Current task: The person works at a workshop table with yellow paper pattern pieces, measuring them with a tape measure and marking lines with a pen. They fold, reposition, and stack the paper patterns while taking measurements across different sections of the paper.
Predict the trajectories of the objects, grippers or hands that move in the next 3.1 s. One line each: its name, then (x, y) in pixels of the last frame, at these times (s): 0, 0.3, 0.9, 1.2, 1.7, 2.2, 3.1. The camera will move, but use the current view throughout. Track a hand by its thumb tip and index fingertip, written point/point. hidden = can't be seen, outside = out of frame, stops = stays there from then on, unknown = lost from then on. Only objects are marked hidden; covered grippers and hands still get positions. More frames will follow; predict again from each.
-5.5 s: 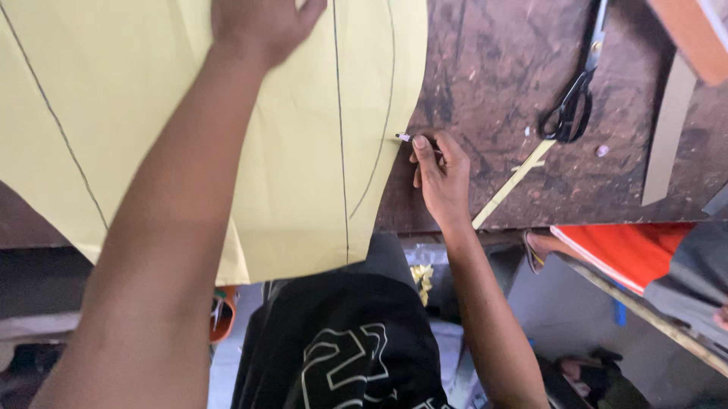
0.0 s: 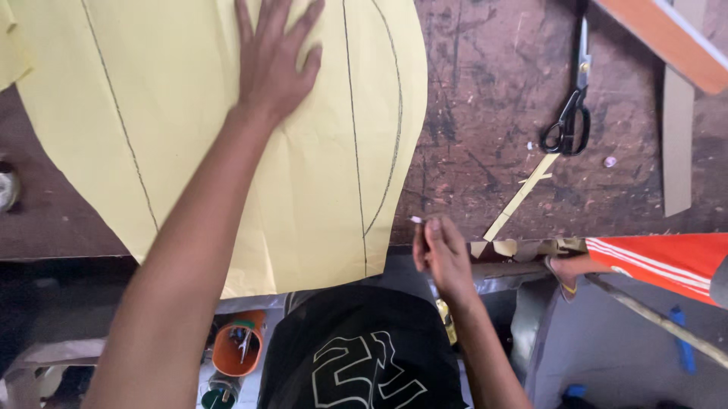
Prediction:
large yellow paper pattern with drawn lines: (227, 85) (227, 85) (250, 95) (270, 96) (292, 112) (305, 121) (295, 141)
pen with a white end: (425, 229) (382, 238) (430, 209) (424, 163) (388, 148) (399, 148) (296, 218)
left hand: (326, 41)/outside (341, 156)/(318, 104) (235, 159)/(193, 124) (253, 182)/(210, 143) (176, 160)/(148, 133) (167, 164)/(143, 136) (171, 109)/(150, 60)
right hand: (433, 220)/(420, 234) (382, 233)/(375, 238) (424, 210)/(420, 191) (420, 169)/(415, 147) (387, 150)/(386, 129) (384, 146)/(389, 124) (289, 222)/(297, 203)

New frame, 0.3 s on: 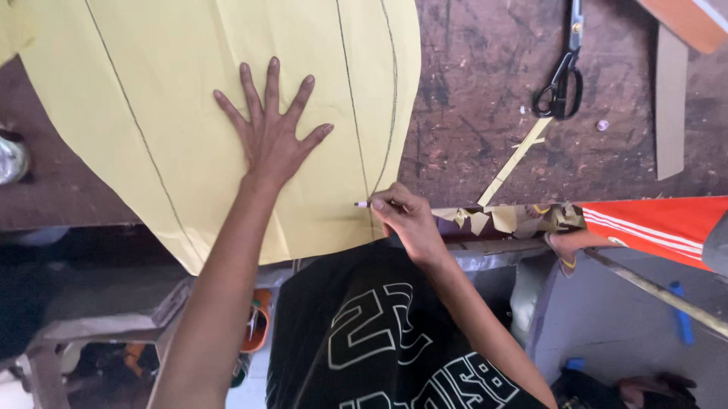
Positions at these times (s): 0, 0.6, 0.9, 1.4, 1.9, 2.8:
large yellow paper pattern with drawn lines: (233, 62) (245, 63) (265, 64) (287, 81) (300, 90) (289, 110)
pen with a white end: (379, 206) (426, 178) (419, 131) (383, 117) (393, 116) (294, 188)
left hand: (337, 125)/(313, 73) (233, 129)/(191, 95) (252, 153)/(208, 115) (176, 131)/(148, 104) (167, 134)/(143, 107) (168, 77)/(145, 28)
right hand: (378, 200)/(372, 207) (420, 179)/(416, 161) (415, 136)/(410, 115) (382, 119)/(380, 97) (379, 114)/(383, 91) (288, 192)/(295, 173)

